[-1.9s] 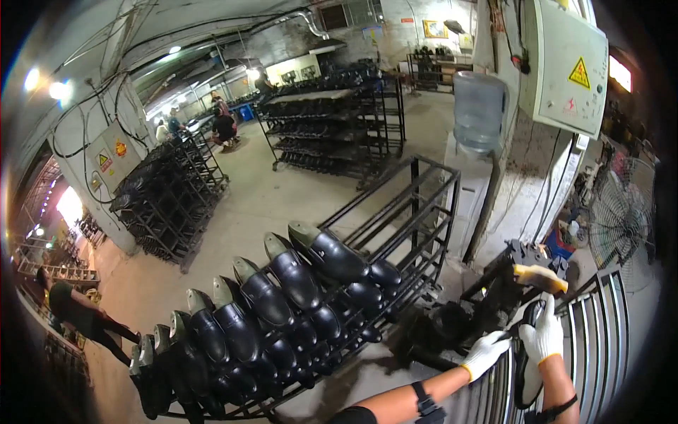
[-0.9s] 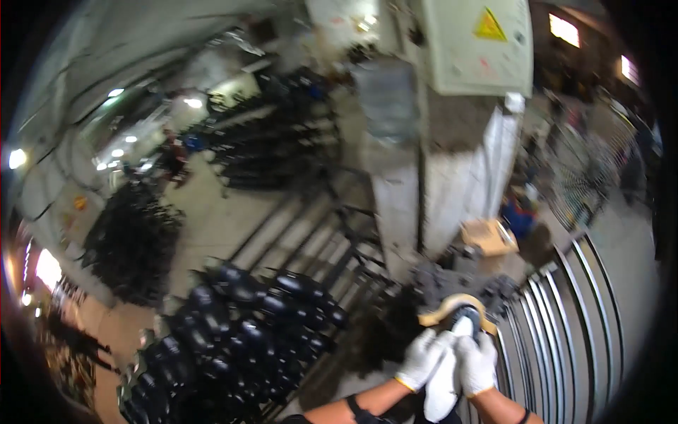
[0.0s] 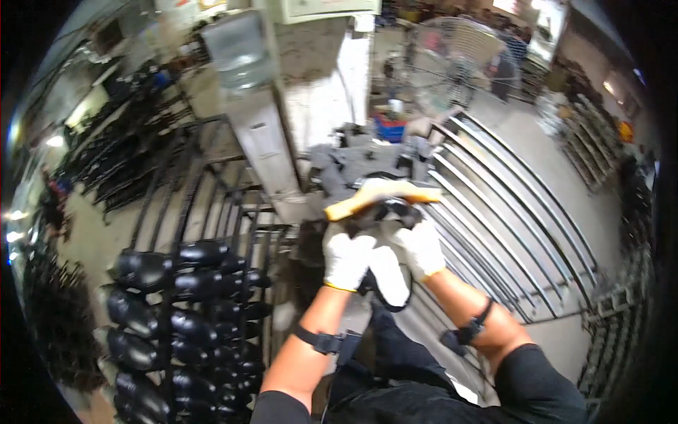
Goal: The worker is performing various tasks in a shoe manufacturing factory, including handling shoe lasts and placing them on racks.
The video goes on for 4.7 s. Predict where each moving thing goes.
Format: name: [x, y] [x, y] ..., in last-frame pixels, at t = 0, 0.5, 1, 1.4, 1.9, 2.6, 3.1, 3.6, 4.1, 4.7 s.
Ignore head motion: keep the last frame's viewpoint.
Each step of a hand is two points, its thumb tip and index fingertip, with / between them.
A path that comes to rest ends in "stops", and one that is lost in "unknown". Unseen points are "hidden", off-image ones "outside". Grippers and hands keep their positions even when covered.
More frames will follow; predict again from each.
black leather shoe: [388, 254] [401, 329] [344, 300] [356, 262] [151, 210] hidden hidden [172, 178] stops
green shoe last: hidden [410, 237] [410, 237] [410, 237] [384, 210] [530, 213] [595, 265] [588, 250] stops
black leather shoe: [143, 270] [143, 270] [143, 270] [143, 270] [143, 270] [143, 270] [143, 270] [143, 270] [143, 270] [159, 245]
green shoe last: [112, 261] [112, 261] [112, 261] [112, 261] [112, 261] [112, 261] [112, 261] [112, 261] [112, 261] [133, 214]
left hand: [367, 234]/[363, 213] [387, 327]/[385, 314] [360, 343]/[340, 334] [357, 296]/[342, 268] [145, 195]/[135, 190] [474, 274]/[476, 242] [446, 297]/[444, 288] [415, 300]/[406, 294] [327, 287]/[318, 281] [157, 227]/[127, 233]
right hand: [387, 224]/[392, 218] [395, 333]/[407, 309] [334, 312]/[338, 266] [340, 244]/[325, 223] [377, 226]/[384, 172] [504, 217]/[520, 208] [590, 258]/[593, 271] [539, 227]/[545, 229] [522, 209]/[528, 200] [359, 272]/[357, 262]

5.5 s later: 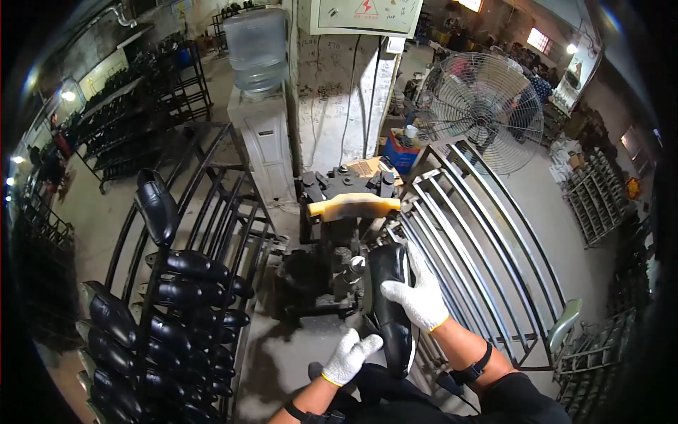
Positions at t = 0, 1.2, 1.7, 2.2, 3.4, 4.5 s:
black leather shoe: [393, 307] [352, 260] [362, 276] [346, 386] hidden [157, 221]
green shoe last: [368, 297] hidden hidden [402, 306] [427, 272] [560, 305]
black leather shoe: [111, 315] hidden hidden hidden hidden [421, 325]
green shoe last: [89, 290] hidden hidden hidden hidden [422, 293]
left hand: [376, 336]/[377, 323] [334, 288]/[335, 285] [348, 276]/[335, 262] [332, 406]/[328, 379] [320, 217]/[301, 195] [413, 321]/[402, 300]
right hand: [383, 287]/[405, 246] [372, 260]/[359, 268] [363, 279]/[366, 262] [341, 383]/[356, 339] [405, 257]/[409, 222] [436, 300]/[439, 277]

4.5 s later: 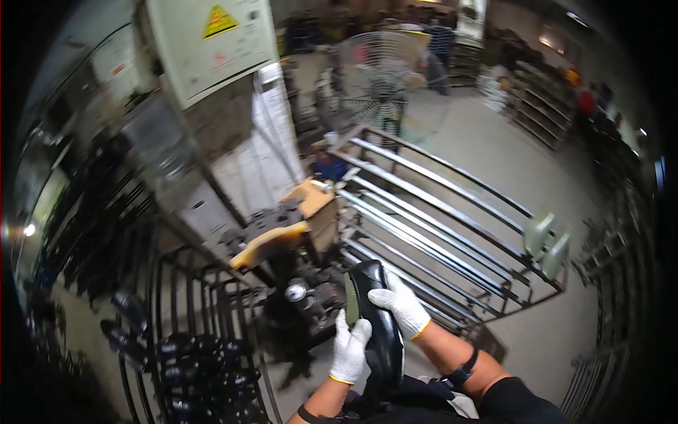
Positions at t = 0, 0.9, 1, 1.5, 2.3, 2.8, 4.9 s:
black leather shoe: [378, 323] [296, 281] [256, 305] [304, 330] [295, 308] [329, 373] hidden
green shoe last: [351, 300] hidden hidden hidden hidden [306, 338] [461, 236]
left hand: [364, 326]/[347, 311] [292, 294]/[294, 284] [298, 297]/[298, 288] [283, 315]/[286, 309] [270, 268]/[267, 254] [327, 392]/[314, 375] unknown
right hand: [366, 300]/[367, 275] [280, 302]/[292, 292] [272, 309]/[285, 302] [291, 309]/[300, 303] [299, 308]/[304, 293] [329, 395]/[328, 375] [461, 252]/[450, 241]

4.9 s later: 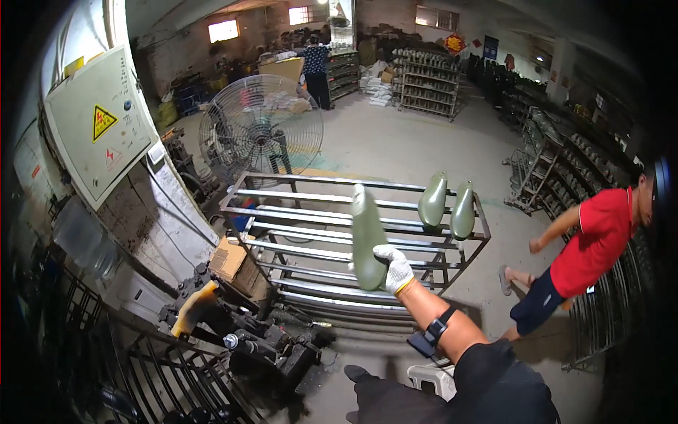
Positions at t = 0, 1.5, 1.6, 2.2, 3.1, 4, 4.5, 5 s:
green shoe last: [368, 238] hidden hidden hidden [395, 207] [395, 207] [395, 207] hidden
black leather shoe: hidden [251, 347] [246, 351] [243, 355] outside hidden hidden outside
green shoe last: hidden hidden hidden hidden [243, 364] [239, 338] [310, 244] hidden
right hand: [376, 252]/[364, 246] [255, 325]/[254, 324] [249, 331]/[248, 330] [248, 325]/[244, 311] [236, 423]/[220, 400] [231, 322]/[211, 288] [320, 236]/[316, 231] [346, 190]/[340, 177]

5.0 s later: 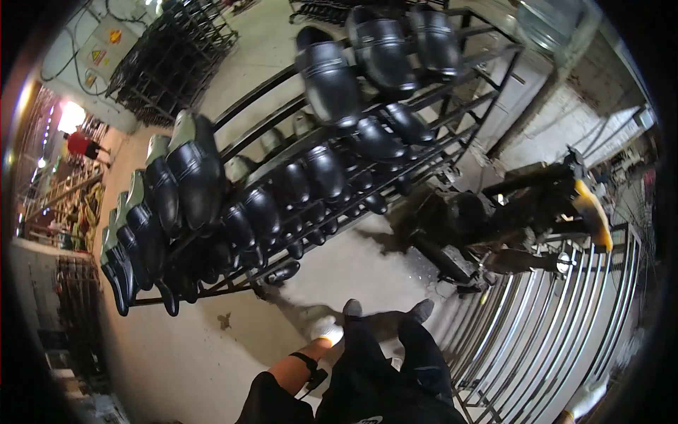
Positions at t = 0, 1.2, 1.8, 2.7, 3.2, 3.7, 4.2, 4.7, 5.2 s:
black leather shoe: [328, 79] [328, 79] [328, 79] [341, 78] [342, 143] [350, 72] [356, 63] stops
black leather shoe: [281, 272] [326, 287] [421, 261] [288, 94] [257, 73] [291, 87] [307, 83] stops
black leather shoe: [199, 180] [199, 180] [199, 180] [199, 180] [199, 180] [199, 180] [222, 162] [242, 171] [521, 304]
green shoe last: [184, 129] [184, 129] [184, 129] [184, 129] [184, 129] [184, 129] [206, 115] [204, 128] [538, 264]
left hand: [337, 328]/[333, 323] [317, 287]/[317, 286] [407, 294]/[416, 280] [311, 81]/[286, 77] [275, 88]/[300, 65] [318, 129]/[268, 109] [235, 132]/[204, 133] [216, 158]/[219, 141] [463, 290]/[469, 261]
right hand: [598, 377]/[608, 372] [422, 301]/[422, 299] [423, 324]/[442, 281] [387, 135]/[383, 135] [420, 215]/[386, 204] [370, 118]/[372, 119] [408, 194]/[404, 193] [391, 223]/[382, 198] [546, 277]/[570, 266]

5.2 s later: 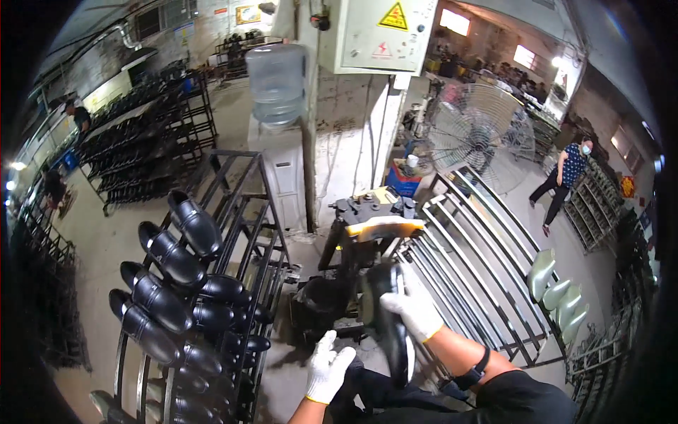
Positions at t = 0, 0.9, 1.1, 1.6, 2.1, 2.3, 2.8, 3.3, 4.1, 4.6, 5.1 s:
black leather shoe: [390, 321] [409, 310] [406, 310] [397, 318] [380, 322] [430, 323] [410, 303] [379, 288] [387, 290] [406, 353] outside
green shoe last: [367, 300] hidden hidden hidden hidden hidden hidden hidden hidden [403, 310] [429, 292]
left hand: [348, 353]/[334, 335] [374, 291]/[376, 284] [386, 288]/[385, 283] [378, 298]/[379, 297] [381, 294]/[380, 293] [421, 322]/[411, 302] [395, 294]/[386, 281] [380, 283]/[379, 276] [379, 292]/[374, 278] [391, 367]/[383, 343] outside
right hand: [380, 300]/[398, 265] [382, 288]/[400, 250] [403, 287]/[401, 289] [402, 293]/[399, 294] [384, 297]/[379, 302] [425, 293]/[416, 295] [406, 268]/[397, 273] [381, 278]/[379, 286] [396, 285]/[394, 278] [408, 359]/[416, 338] [406, 273]/[414, 242]

